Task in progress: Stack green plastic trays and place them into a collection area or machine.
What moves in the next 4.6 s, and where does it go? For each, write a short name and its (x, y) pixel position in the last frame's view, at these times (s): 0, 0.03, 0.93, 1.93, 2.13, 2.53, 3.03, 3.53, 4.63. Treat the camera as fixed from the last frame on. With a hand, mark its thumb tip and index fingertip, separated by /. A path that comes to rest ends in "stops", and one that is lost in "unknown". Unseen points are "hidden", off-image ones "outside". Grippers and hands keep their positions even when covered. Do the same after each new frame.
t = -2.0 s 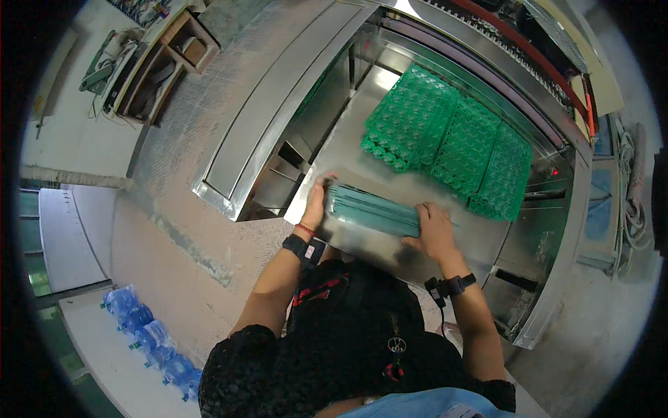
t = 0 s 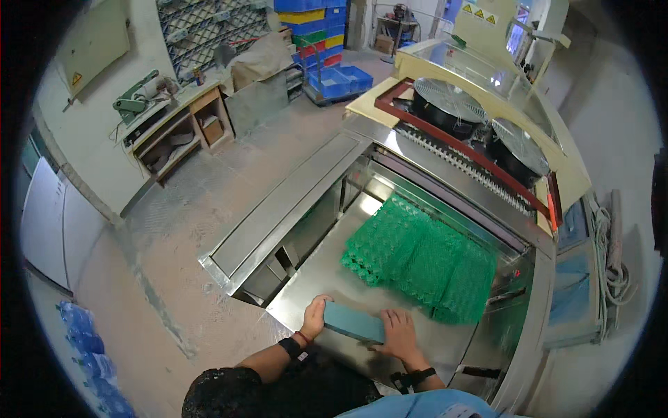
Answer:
stack of green plastic trays: (354, 322) (354, 323) (352, 334) outside outside outside outside outside outside
left hand: (322, 301)/(330, 301) (322, 301)/(330, 301) (331, 298)/(335, 303) outside outside outside outside stops
right hand: (374, 346)/(386, 311) (375, 345)/(385, 312) (362, 360)/(376, 344) outside outside outside outside outside outside

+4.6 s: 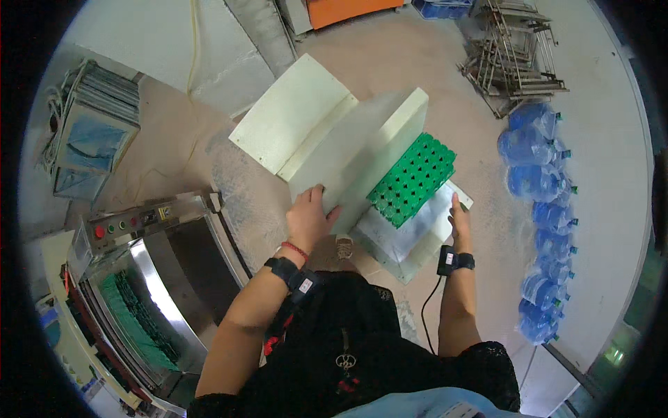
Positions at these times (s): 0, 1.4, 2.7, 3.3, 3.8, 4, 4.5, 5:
left hand: (339, 207)/(320, 185) (339, 203)/(320, 185) (194, 323)/(198, 323) (186, 318)/(198, 324) (182, 315)/(197, 318) (187, 312)/(205, 312) (179, 315)/(195, 319) (178, 314)/(193, 317)
right hand: (452, 193)/(455, 203) (424, 222)/(418, 230) (268, 230)/(274, 228) (247, 241)/(256, 240) (137, 265)/(141, 257) (119, 266)/(121, 249) (117, 270)/(121, 249) (123, 272)/(127, 253)

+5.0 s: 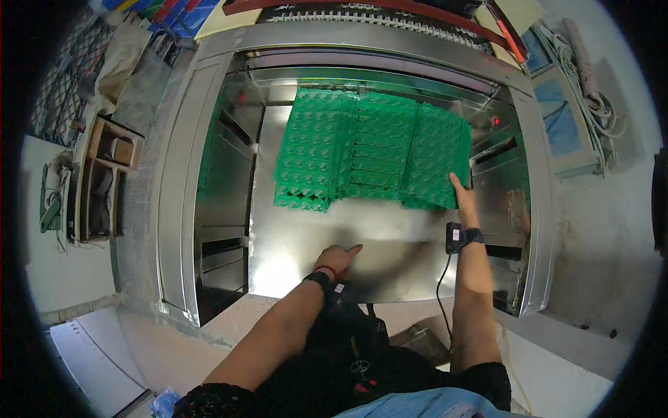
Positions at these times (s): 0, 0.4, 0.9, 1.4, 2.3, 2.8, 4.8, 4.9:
stack of green plastic trays: (437, 158) (431, 173) (430, 174) (431, 174) (432, 185) (432, 184) (425, 250) (425, 250)
left hand: (360, 250)/(346, 265) (357, 247)/(341, 267) (358, 248)/(342, 268) (358, 248)/(340, 266) (355, 249)/(338, 264) (354, 246)/(337, 261) (412, 255)/(398, 226) (411, 257)/(397, 227)
right hand: (449, 176)/(456, 183) (435, 196)/(438, 205) (437, 191)/(436, 195) (438, 193)/(441, 193) (446, 196)/(441, 200) (441, 193)/(437, 193) (420, 274)/(422, 260) (420, 274)/(421, 260)

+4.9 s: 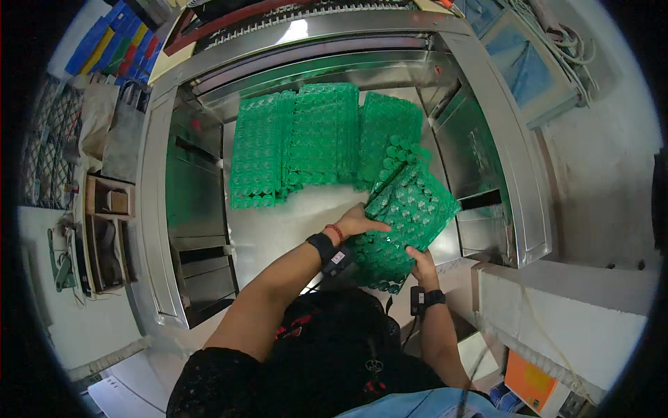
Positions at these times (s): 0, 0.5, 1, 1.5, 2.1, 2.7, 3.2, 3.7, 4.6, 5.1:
stack of green plastic trays: (403, 222) (399, 244) (396, 230) (315, 256) (313, 233) (321, 253) (312, 229) (323, 256) (327, 254) (325, 250)
left hand: (388, 231)/(373, 205) (384, 266)/(366, 229) (374, 279)/(351, 236) (384, 272)/(390, 259) (376, 237)/(390, 234) (379, 249)/(388, 248) (375, 246)/(383, 251) (374, 252)/(382, 254) (259, 279)/(254, 267) (312, 267)/(288, 245)
right hand: (407, 249)/(408, 235) (406, 273)/(399, 262) (408, 273)/(412, 250) (364, 250)/(339, 235) (358, 235)/(332, 212) (369, 261)/(338, 232) (350, 221)/(323, 193) (370, 259)/(349, 233) (363, 253)/(345, 229) (362, 259)/(350, 218)

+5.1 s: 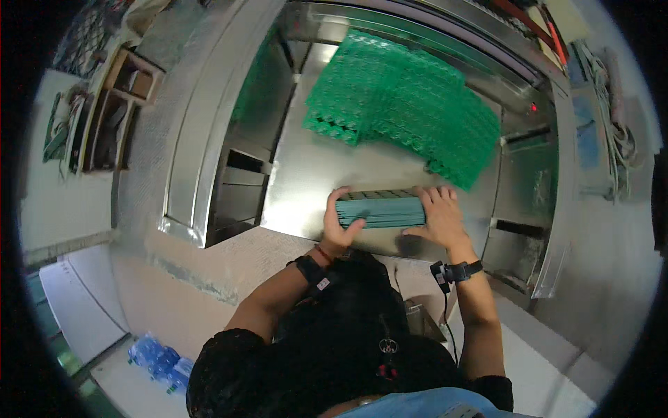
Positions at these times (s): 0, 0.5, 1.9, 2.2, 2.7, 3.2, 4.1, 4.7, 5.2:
stack of green plastic trays: (381, 210) (395, 211) (362, 242) (376, 265) (356, 321) (308, 389) (316, 399) (313, 393) (318, 383)
left hand: (362, 222)/(345, 190) (355, 217)/(345, 191) (310, 223)/(320, 222) (381, 220)/(378, 227) (398, 319)/(394, 312) (327, 404)/(328, 399) (374, 403)/(394, 412) stops
right hand: (410, 233)/(418, 189) (464, 204)/(446, 180) (388, 258)/(385, 237) (372, 297)/(393, 283) (332, 328)/(346, 334) (285, 383)/(292, 386) (313, 401)/(311, 397) (310, 395)/(309, 390) (315, 385)/(309, 381)

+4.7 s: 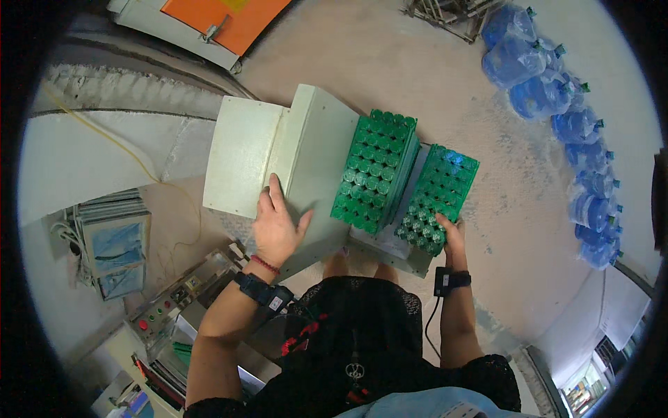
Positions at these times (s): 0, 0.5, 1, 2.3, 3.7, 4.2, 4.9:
stack of green plastic trays: (438, 199) (425, 189) stops
left hand: (308, 213)/(269, 175) (305, 211)/(269, 173) (308, 204)/(272, 167) (348, 214)/(356, 206) (357, 209)/(361, 205) (356, 211)/(364, 209) (361, 211)/(367, 210)
right hand: (438, 215)/(440, 207) (424, 206)/(435, 199) (418, 225)/(426, 214) (427, 133)/(427, 133) (419, 134)/(414, 140) (399, 126)/(410, 136) (401, 121)/(402, 123)

